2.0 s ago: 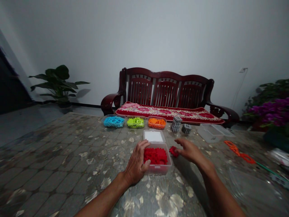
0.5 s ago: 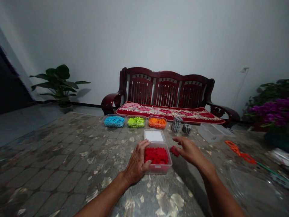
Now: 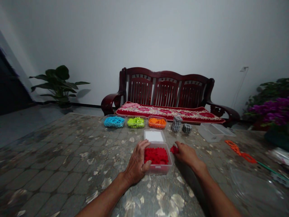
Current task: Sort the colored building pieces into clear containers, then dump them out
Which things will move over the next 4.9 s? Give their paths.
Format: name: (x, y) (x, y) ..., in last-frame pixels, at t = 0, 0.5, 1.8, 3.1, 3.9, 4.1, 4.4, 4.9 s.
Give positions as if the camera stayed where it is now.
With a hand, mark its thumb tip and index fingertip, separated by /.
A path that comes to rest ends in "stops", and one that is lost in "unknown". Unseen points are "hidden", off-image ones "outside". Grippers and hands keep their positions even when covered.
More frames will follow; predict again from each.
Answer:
clear lidded box of red pieces: (156, 156) (156, 156) (156, 156) (159, 155) (159, 153) (159, 153) (158, 152) (151, 149)
left hand: (149, 160)/(150, 144) (149, 160)/(150, 145) (149, 160)/(150, 145) (155, 167)/(150, 142) (155, 165)/(151, 140) (154, 165)/(151, 140) (154, 164)/(150, 140) (148, 159)/(143, 139)
right hand: (177, 153)/(175, 146) (178, 153)/(177, 146) (167, 156)/(161, 152) (170, 142)/(163, 147) (170, 141)/(165, 148) (170, 140)/(165, 147) (169, 141)/(165, 145) (188, 142)/(194, 137)

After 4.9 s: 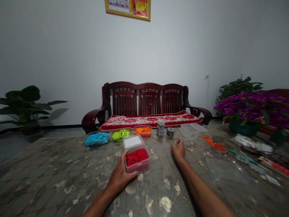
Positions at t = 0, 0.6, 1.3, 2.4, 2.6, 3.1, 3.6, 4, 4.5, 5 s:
clear lidded box of red pieces: (137, 159) (137, 159) (137, 158) (133, 154) stops
short stack of gray pieces: (170, 133) (170, 131) (170, 136) (149, 164) stops
tall stack of gray pieces: (161, 130) (161, 130) (161, 130) (161, 130) (161, 130) (160, 129) (161, 130) (162, 136) (166, 155) (165, 159)
left hand: (135, 170)/(128, 151) (133, 171)/(128, 151) (135, 170)/(128, 151) (132, 164)/(123, 147) stops
right hand: (172, 144)/(177, 139) (167, 135)/(178, 129) (168, 140)/(175, 133) (153, 176)/(154, 153) (162, 161)/(160, 146) (157, 135)/(168, 129) (160, 135)/(166, 132) (161, 143)/(166, 137) (166, 165)/(168, 151) (178, 172)/(171, 155)

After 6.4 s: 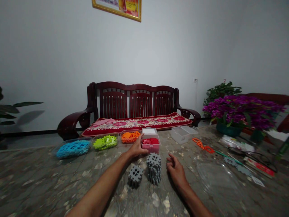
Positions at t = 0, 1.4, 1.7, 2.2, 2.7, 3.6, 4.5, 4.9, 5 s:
clear lidded box of red pieces: (150, 143) (154, 135) stops
clear plastic box with hinged lid: (182, 134) (182, 134) (181, 134) (143, 127) (91, 204) (89, 216) outside stops
gray lattice building piece: hidden hidden hidden hidden (154, 160) (154, 160) (141, 167) (104, 216) outside
left hand: (148, 152)/(145, 134) (120, 173)/(123, 160) (119, 173)/(123, 160) (100, 161)/(98, 155) (85, 177)/(89, 168) (89, 190)/(92, 176) (90, 201)/(100, 174) (95, 202)/(102, 174) (95, 202)/(102, 174)
right hand: (169, 163)/(168, 154) (171, 136)/(170, 128) (179, 137)/(178, 136) (151, 138)/(148, 136) (110, 214)/(101, 210) (156, 157)/(158, 149) (143, 174)/(145, 157) (116, 198)/(112, 181) (126, 187)/(121, 177)

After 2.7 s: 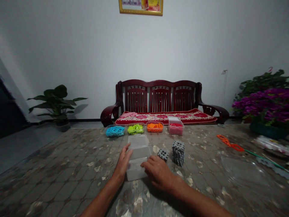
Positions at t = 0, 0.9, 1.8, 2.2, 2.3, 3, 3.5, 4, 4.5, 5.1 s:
clear plastic box with hinged lid: (138, 163) (140, 167) (143, 168) stops
gray lattice building piece: (179, 145) (178, 145) (169, 148) (145, 173) (145, 176) (145, 176) (145, 176) (145, 176) hidden hidden
gray lattice building piece: hidden hidden hidden (177, 146) (177, 146) (178, 146) (178, 146) (173, 149) (142, 173) (142, 173)
left hand: (130, 148)/(129, 144) (133, 156)/(133, 149) (137, 161)/(139, 148) (139, 163)/(139, 148) stops
right hand: (148, 174)/(142, 170) (180, 143)/(181, 138) (170, 153)/(171, 141) (152, 165)/(148, 153) (158, 159)/(154, 152) (178, 146)/(181, 139) (179, 148)/(181, 139) (173, 152)/(173, 140) (157, 159)/(154, 148) (178, 149)/(180, 139)

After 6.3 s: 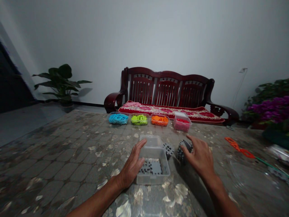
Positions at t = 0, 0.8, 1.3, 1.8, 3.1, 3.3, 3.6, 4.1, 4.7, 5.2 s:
short stack of gray pieces: (168, 151) (168, 151) (168, 151) (168, 151) (168, 151) (168, 151) (168, 151) (168, 151) (169, 149) (167, 139)
tall stack of gray pieces: (183, 151) (183, 151) (183, 151) (183, 151) (183, 151) (185, 152) (185, 150) (185, 141) stops
clear plastic box with hinged lid: (152, 165) (152, 165) (152, 165) (152, 165) (152, 165) (152, 165) (152, 165) (152, 165) (154, 164) (151, 154)
gray square building piece: (186, 145) (161, 156) (154, 168) (154, 168) hidden hidden hidden hidden hidden hidden
left hand: (143, 157)/(145, 142) (144, 158)/(146, 141) (143, 158)/(146, 142) (143, 158)/(146, 142) (143, 157)/(146, 142) (143, 157)/(146, 142) (143, 157)/(146, 142) (143, 158)/(145, 142) (149, 172)/(149, 148) (145, 158)/(150, 140)
right hand: (184, 146)/(186, 137) (161, 163)/(158, 146) (171, 150)/(168, 145) (185, 147)/(188, 137) (184, 156)/(195, 139) (181, 162)/(192, 143) (182, 156)/(194, 142) (185, 149)/(194, 140) (166, 154)/(171, 139) (166, 144)/(170, 132)

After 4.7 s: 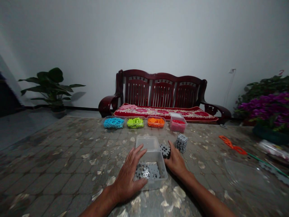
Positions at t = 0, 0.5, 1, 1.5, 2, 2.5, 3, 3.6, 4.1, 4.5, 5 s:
short stack of gray pieces: (165, 151) (163, 141) (163, 142) (163, 142) (163, 142) (163, 142) (163, 142) (163, 142) (163, 142) (163, 140) (147, 150)
clear plastic box with hinged lid: (150, 168) (148, 158) (147, 151) stops
gray lattice building piece: hidden hidden (164, 139) (164, 138) (148, 151) (142, 151) (142, 151) hidden hidden hidden hidden
gray open-frame building piece: hidden hidden hidden hidden hidden (163, 139) (163, 139) (152, 144) (150, 151) (150, 151) hidden
left hand: (146, 177)/(146, 152) (142, 163)/(146, 144) (144, 154)/(142, 136) (143, 154)/(142, 136) (144, 154)/(140, 135) (144, 154)/(141, 135) stops
right hand: (163, 157)/(168, 141) (163, 146)/(167, 134) (163, 144)/(168, 132) (164, 142)/(167, 130) (150, 146)/(150, 131) (165, 141)/(166, 131) (164, 143)/(163, 135) (156, 148)/(153, 133) (159, 145)/(155, 138) (166, 138)/(162, 134) (148, 152)/(147, 146)

